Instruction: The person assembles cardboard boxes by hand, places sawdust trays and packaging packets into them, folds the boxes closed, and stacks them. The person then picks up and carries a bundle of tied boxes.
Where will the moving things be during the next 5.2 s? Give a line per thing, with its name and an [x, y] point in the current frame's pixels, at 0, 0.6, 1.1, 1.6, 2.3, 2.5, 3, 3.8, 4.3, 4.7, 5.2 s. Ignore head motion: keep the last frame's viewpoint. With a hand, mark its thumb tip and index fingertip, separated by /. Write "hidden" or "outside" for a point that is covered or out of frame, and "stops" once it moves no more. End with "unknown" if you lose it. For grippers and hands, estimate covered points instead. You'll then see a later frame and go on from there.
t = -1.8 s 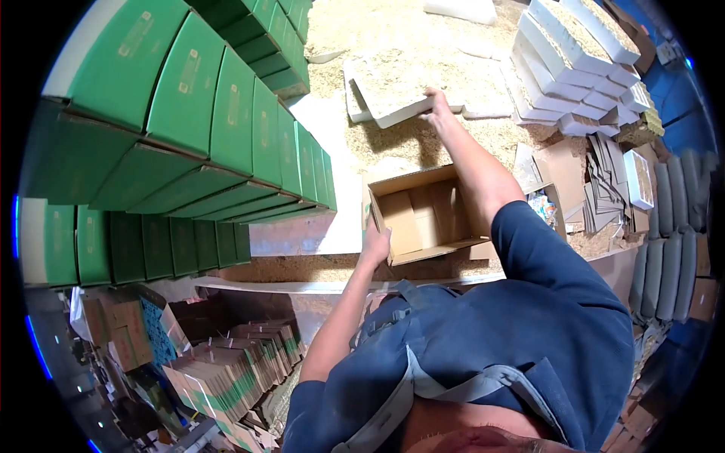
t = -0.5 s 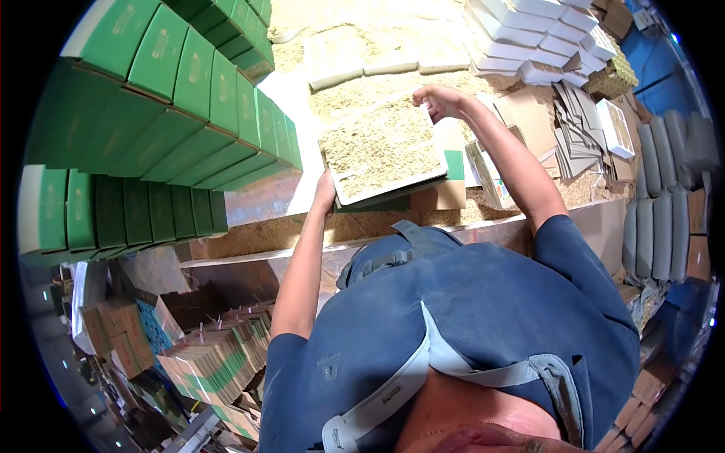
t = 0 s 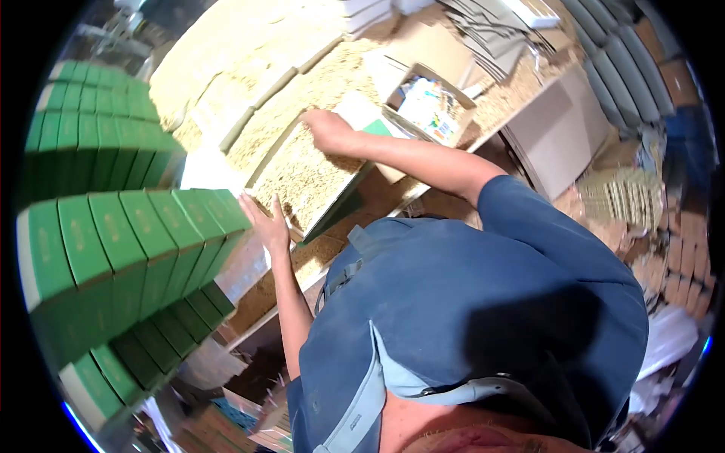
green and brown cardboard box: [310, 187] [314, 177] [317, 174] [330, 166] [320, 166] [320, 166] [320, 166] [303, 180] [313, 171] stops
white foam tray of sawdust: [306, 179] [319, 176] [319, 171] [318, 174] [318, 174] [318, 174] [318, 174] hidden hidden hidden hidden
cardboard liner sheet: [428, 51] [428, 51] [429, 51] [435, 54] [424, 61] [423, 63] [438, 36] [303, 180] [313, 179] [320, 172] [320, 170]
left hand: [276, 194]/[252, 190] [324, 204]/[315, 167] [325, 193]/[314, 165] [314, 173]/[309, 156] [616, 213]/[618, 173] [625, 239]/[633, 188] [435, 167]/[436, 144] [320, 197]/[300, 171] [340, 182]/[336, 150] stops
right hand: [318, 130]/[310, 129] [444, 64]/[446, 56] [457, 65]/[475, 66] [468, 64]/[474, 66] [452, 71]/[462, 78] [452, 74]/[458, 75] [474, 35]/[474, 38] [329, 155]/[334, 146] [445, 102]/[447, 102] [414, 123]/[421, 115] [419, 109]/[417, 102]

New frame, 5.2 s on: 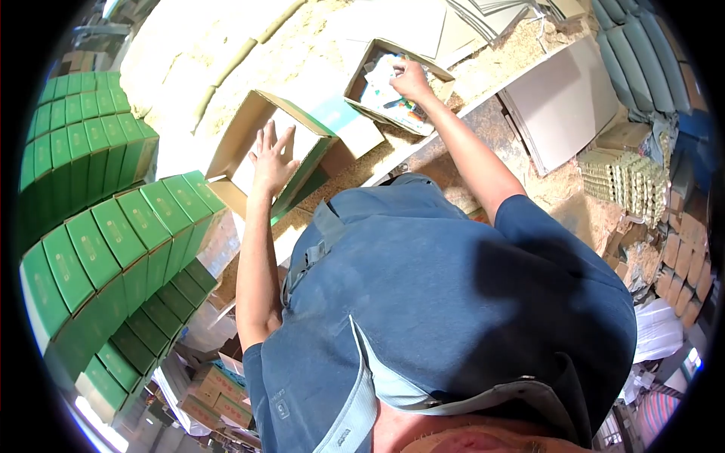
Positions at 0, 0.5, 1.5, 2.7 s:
green and brown cardboard box: [272, 153] [271, 158] [259, 162] [266, 162]
small colorful packet: hidden [379, 69] [374, 84] [273, 179]
left hand: [297, 163]/[293, 128] [285, 147]/[276, 124] [240, 186]/[218, 170] [260, 203]/[239, 187]
right hand: [390, 76]/[388, 67] [376, 77]/[386, 81] [377, 77]/[387, 68] [291, 132]/[296, 129]

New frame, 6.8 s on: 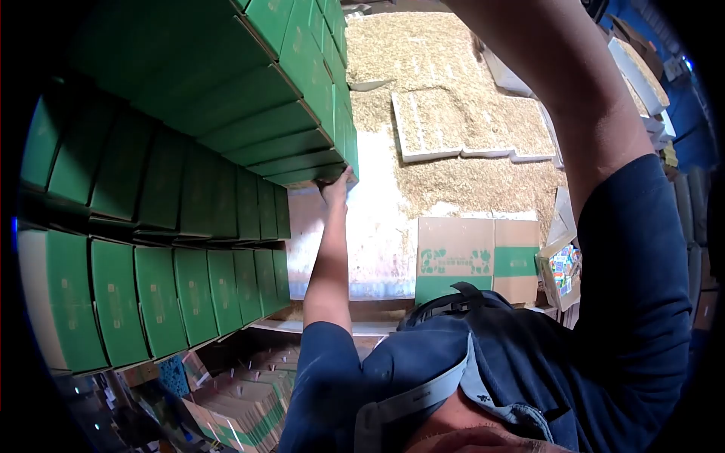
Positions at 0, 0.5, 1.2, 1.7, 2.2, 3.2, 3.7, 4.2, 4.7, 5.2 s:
stack of green boxes: hidden hidden [229, 83] [204, 81] [340, 185] stops
green and brown cardboard box: [476, 260] [476, 260] [476, 260] [477, 252] [484, 266] [469, 284] [489, 274] [491, 289] [500, 286] [507, 280]

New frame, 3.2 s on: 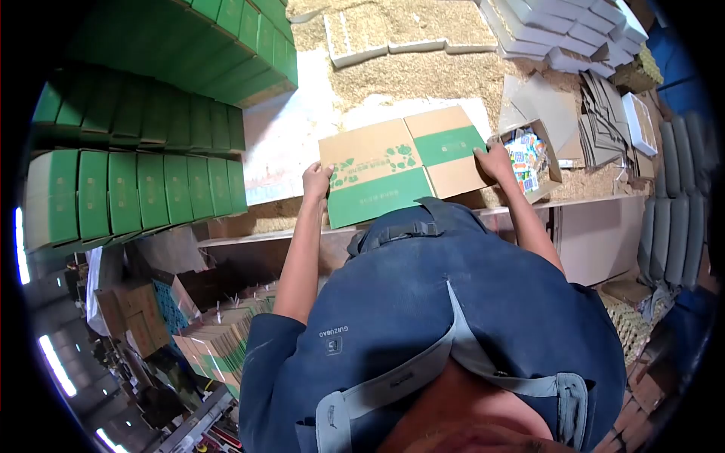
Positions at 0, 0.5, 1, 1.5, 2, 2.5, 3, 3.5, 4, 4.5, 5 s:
green and brown cardboard box: [402, 164] [403, 137] [403, 148] [413, 145] [407, 128] [415, 124] [410, 121] [408, 121] [410, 130] [412, 146] [404, 161]
left hand: [332, 164]/[329, 159] [314, 131]/[315, 130] [329, 161]/[332, 160] [345, 157]/[348, 155] [338, 118]/[337, 95] [395, 122]/[388, 102] [393, 169]/[393, 129] [386, 140]/[346, 108] [383, 136]/[365, 108] [342, 104]/[354, 120] [342, 130]/[351, 147]
right hand: [475, 151]/[484, 150] [490, 118]/[492, 115] [485, 122]/[497, 113] [486, 124]/[503, 110] [480, 117]/[472, 84] [458, 86]/[472, 71] [438, 101]/[451, 89] [431, 83]/[433, 69] [466, 160]/[467, 130] [456, 112]/[468, 106] [439, 132]/[444, 116]

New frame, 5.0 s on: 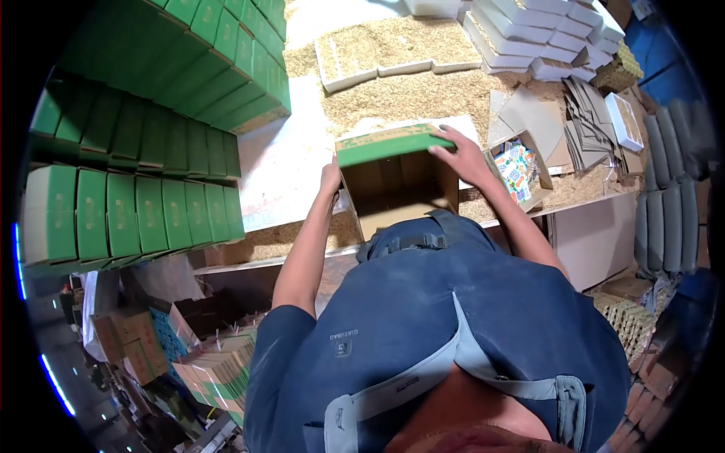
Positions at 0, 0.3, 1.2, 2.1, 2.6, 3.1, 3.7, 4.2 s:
green and brown cardboard box: [399, 181] [398, 164] [392, 160] [395, 158] [396, 156] [394, 156] [400, 156] [389, 152]
white foam tray of sawdust: [346, 59] [346, 59] [340, 50] [444, 35] [452, 33] [470, 58] [505, 120] [437, 137]
left hand: [336, 154]/[345, 171] [341, 156]/[352, 171] [352, 169]/[340, 150] [354, 169]/[342, 149] [354, 168]/[343, 150] [353, 167]/[343, 152] [359, 154]/[351, 137] [367, 142]/[359, 127]
right hand: [432, 150]/[436, 134] [411, 122]/[428, 128] [350, 79]/[345, 69] [461, 63]/[470, 62] [457, 48]/[457, 53] [480, 74]/[475, 80] [537, 157]/[531, 159] [492, 153]/[490, 156]

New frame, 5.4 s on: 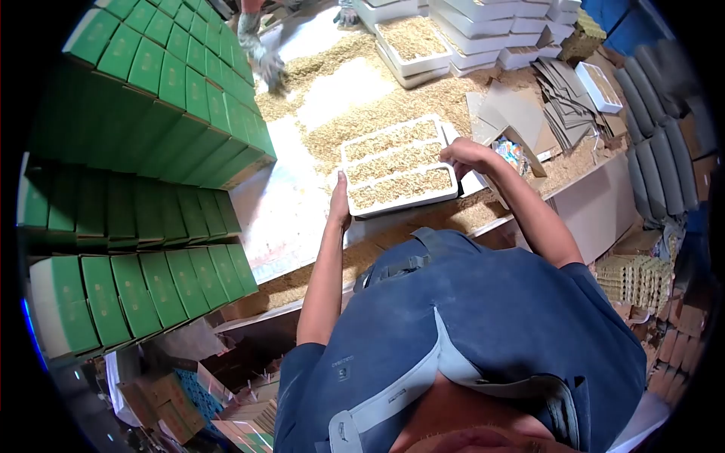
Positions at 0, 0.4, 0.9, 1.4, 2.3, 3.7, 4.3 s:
green and brown cardboard box: [400, 181] [400, 173] [403, 165] [405, 172] [401, 170] [410, 172] hidden
white foam tray of sawdust: [399, 165] [399, 165] [410, 166] [410, 178] [410, 173] hidden hidden
cardboard liner sheet: [510, 113] [510, 113] [510, 113] [515, 114] [509, 94] [411, 178] hidden
left hand: [340, 172]/[356, 171] [405, 188]/[395, 155] [411, 195]/[407, 161] [409, 195]/[407, 162] [402, 193]/[399, 173] [424, 201]/[438, 173] unknown
right hand: [445, 168]/[446, 166] [441, 163]/[443, 163] [447, 173]/[443, 168] [532, 130]/[538, 132] [537, 103]/[537, 102] [525, 174]/[528, 171] [523, 167]/[524, 162]

